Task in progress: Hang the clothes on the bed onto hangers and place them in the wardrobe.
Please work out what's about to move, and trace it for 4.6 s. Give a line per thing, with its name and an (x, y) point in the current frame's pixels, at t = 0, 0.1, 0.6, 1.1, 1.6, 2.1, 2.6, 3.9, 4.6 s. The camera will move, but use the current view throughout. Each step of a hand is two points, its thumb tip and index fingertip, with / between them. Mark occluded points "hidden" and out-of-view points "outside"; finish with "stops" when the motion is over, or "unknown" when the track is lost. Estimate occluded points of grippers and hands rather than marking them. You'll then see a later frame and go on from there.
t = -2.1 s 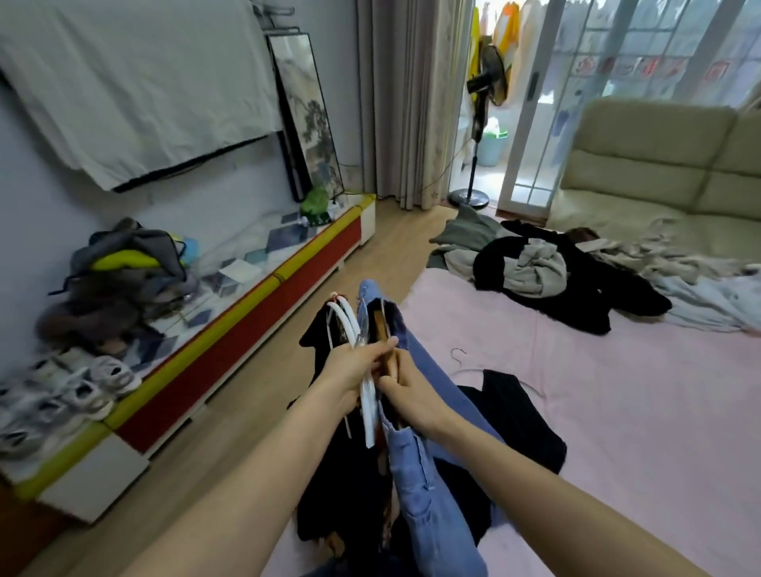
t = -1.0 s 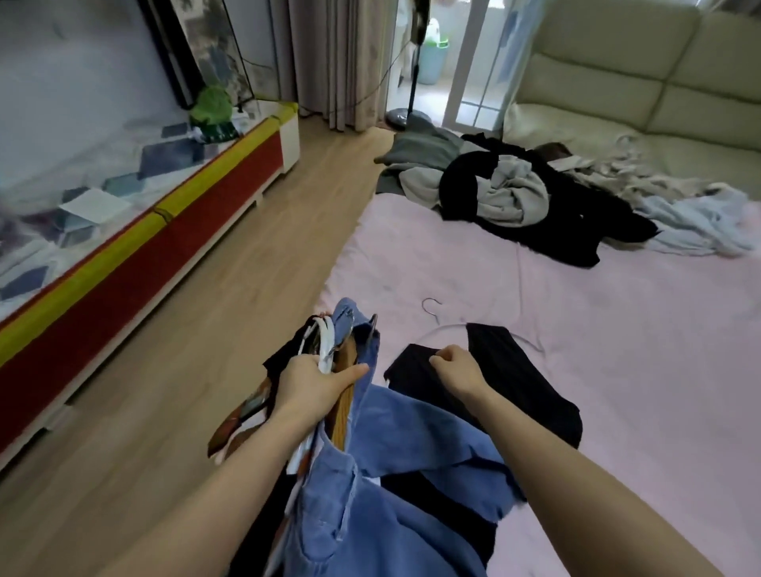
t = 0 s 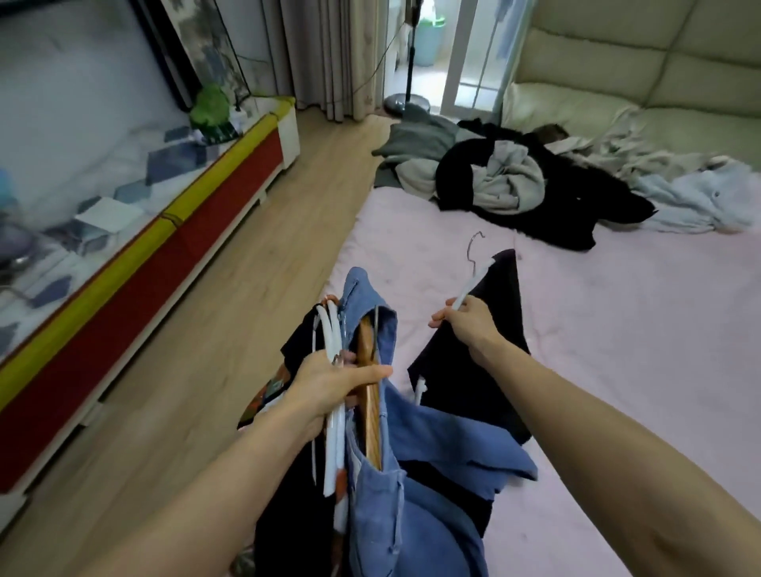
bunch of clothes on hangers (denim, black, patterned): (363, 476) (381, 481) outside hidden hidden hidden hidden hidden hidden
black top on white hanger: (470, 369) (476, 364) outside hidden hidden hidden hidden hidden hidden
left hand: (392, 373)/(372, 369) (414, 351)/(391, 355) outside unknown
right hand: (450, 317)/(448, 306) (467, 302)/(468, 287) outside unknown

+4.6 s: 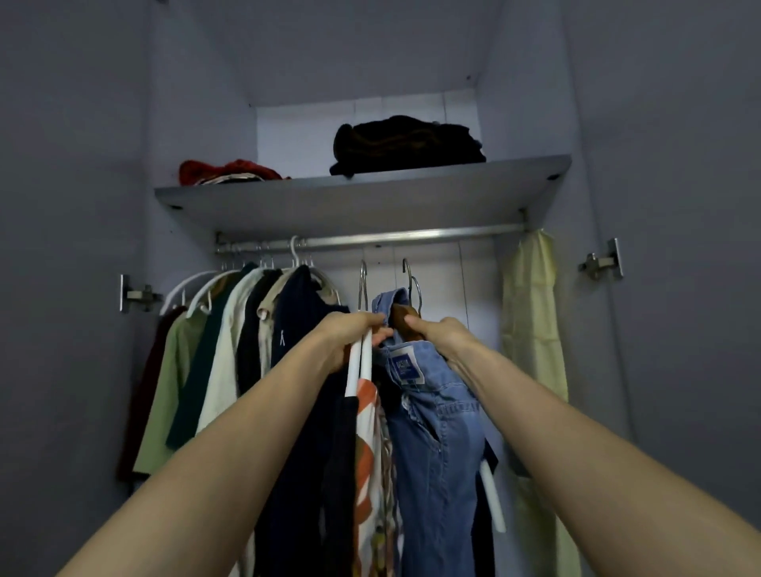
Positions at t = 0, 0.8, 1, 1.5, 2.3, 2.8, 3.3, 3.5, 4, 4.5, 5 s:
bunch of clothes on hangers (denim, black, patterned): (398, 452) (381, 321) (379, 313) (388, 314) (356, 319) (354, 323) (355, 318) (349, 319) (301, 333) (309, 336) (309, 336)
black top on white hanger: (484, 518) (440, 355) (436, 347) (440, 345) (401, 348) (392, 334) (397, 331) (388, 337) (345, 342) (351, 418) (351, 418)
left hand: (384, 319)/(388, 327) (375, 256)/(372, 261) (373, 254)/(372, 258) (379, 264)/(376, 268) (352, 257)/(348, 263) (356, 260)/(351, 264) (354, 259)/(351, 265) (358, 238)/(359, 255) (320, 258)/(321, 262) (368, 291)/(369, 278) (538, 572)/outside
right hand: (404, 316)/(420, 333) (391, 256)/(401, 267) (393, 254)/(404, 265) (399, 255)/(406, 265) (358, 263)/(362, 272) (378, 266)/(376, 267) (375, 257)/(373, 260) (363, 253)/(363, 262) (336, 247)/(333, 263) (384, 303)/(383, 307) outside

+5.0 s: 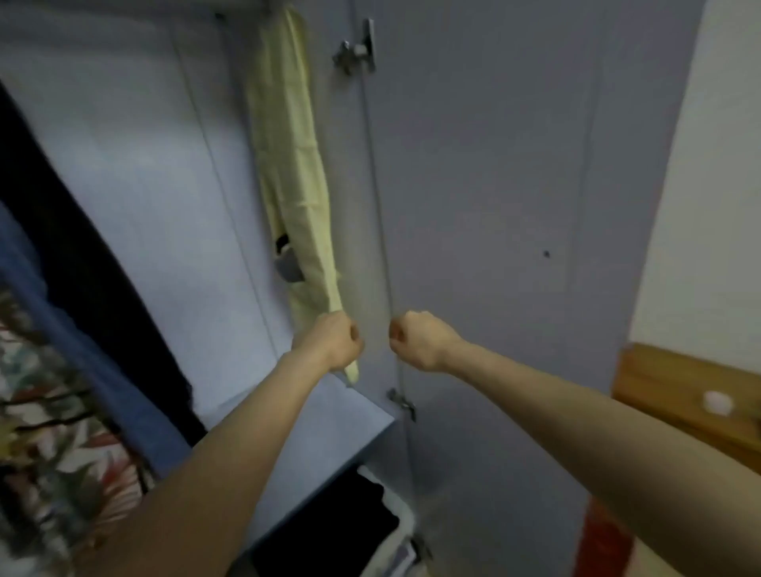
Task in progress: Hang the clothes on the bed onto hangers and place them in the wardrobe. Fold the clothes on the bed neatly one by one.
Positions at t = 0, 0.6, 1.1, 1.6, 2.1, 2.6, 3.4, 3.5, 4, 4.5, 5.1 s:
left hand: (358, 339)/(355, 348) outside outside outside outside unknown
right hand: (398, 338)/(401, 346) outside outside outside outside unknown

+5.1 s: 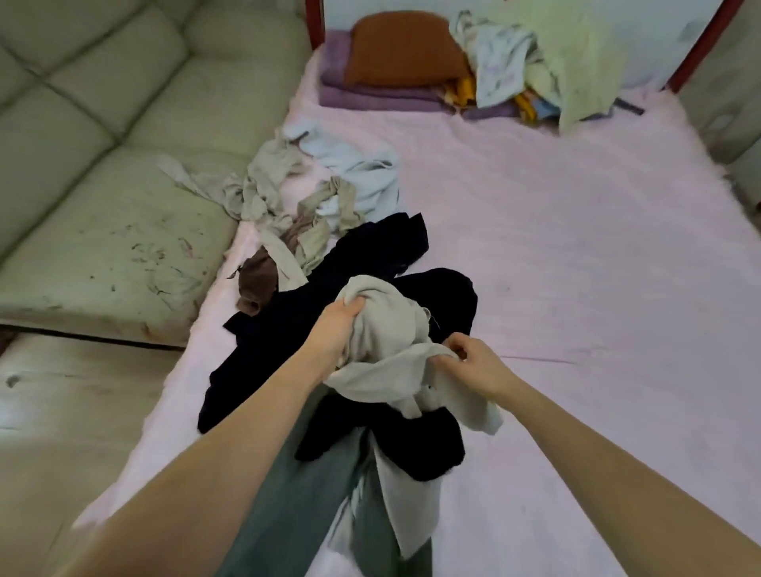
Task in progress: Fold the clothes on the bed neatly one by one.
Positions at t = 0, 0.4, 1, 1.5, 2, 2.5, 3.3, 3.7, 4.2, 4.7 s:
light grey sweatshirt: (392, 351) (582, 400) outside outside outside outside outside outside outside outside
left hand: (362, 296)/(376, 301) (625, 261)/(670, 277) outside unknown
right hand: (432, 353)/(440, 358) (638, 389)/(646, 306) outside unknown

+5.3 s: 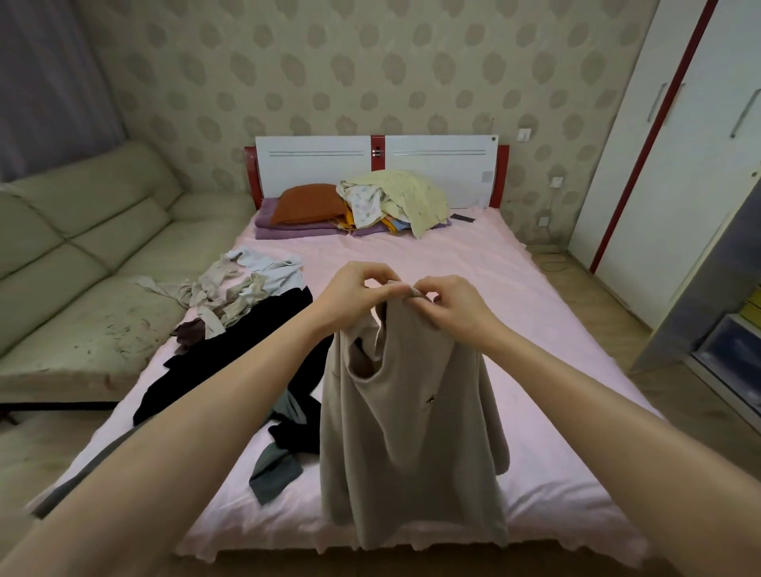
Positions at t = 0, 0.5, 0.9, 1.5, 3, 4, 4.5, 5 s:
light grey sweatshirt: (410, 416) (417, 436) (427, 443) (459, 458) (450, 441) (464, 439) (442, 434) (446, 376)
left hand: (408, 283)/(406, 291) (396, 304)/(392, 304) (414, 322)/(410, 315) (439, 317)/(441, 325) (354, 354)/(366, 322) (355, 344)/(387, 295) (334, 353)/(366, 294) (370, 291)/(396, 260)
right hand: (406, 294)/(404, 303) (397, 331)/(404, 314) (443, 295)/(442, 311) (438, 328)/(437, 309) (551, 365)/(557, 375) (588, 354)/(551, 308) (591, 362)/(554, 309) (544, 302)/(513, 268)

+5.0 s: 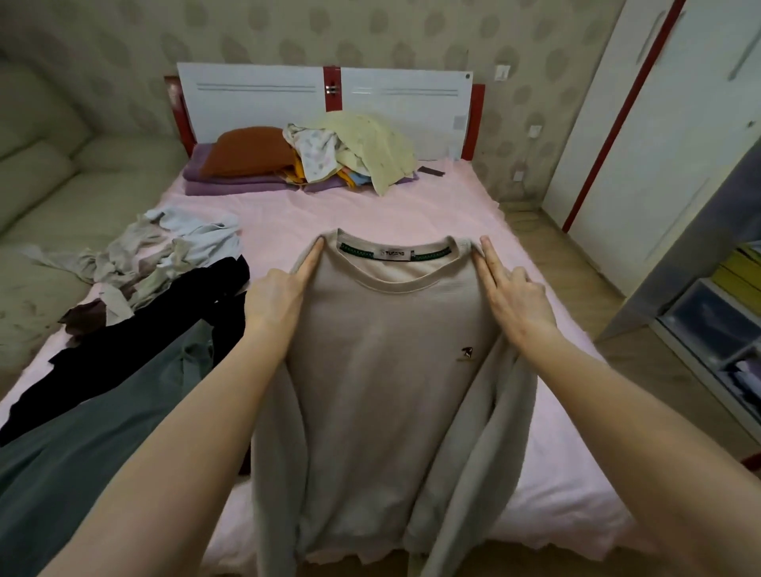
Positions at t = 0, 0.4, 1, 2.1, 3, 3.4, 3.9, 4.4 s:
light grey sweatshirt: (386, 399) (390, 343) (374, 354) (369, 351) (376, 354) (385, 347) stops
left hand: (279, 282)/(316, 235) (326, 285)/(342, 255) (328, 309)/(340, 287) (346, 302)/(344, 294) (429, 330)/(422, 334) (450, 311)/(449, 312) (451, 346)/(445, 326) (463, 349)/(456, 335)
right hand: (518, 292)/(480, 245) (457, 287)/(433, 261) (420, 307)/(401, 290) (389, 296)/(393, 291) (445, 350)/(447, 349) (485, 311)/(492, 314) (501, 325)/(497, 321) (519, 359)/(515, 355)

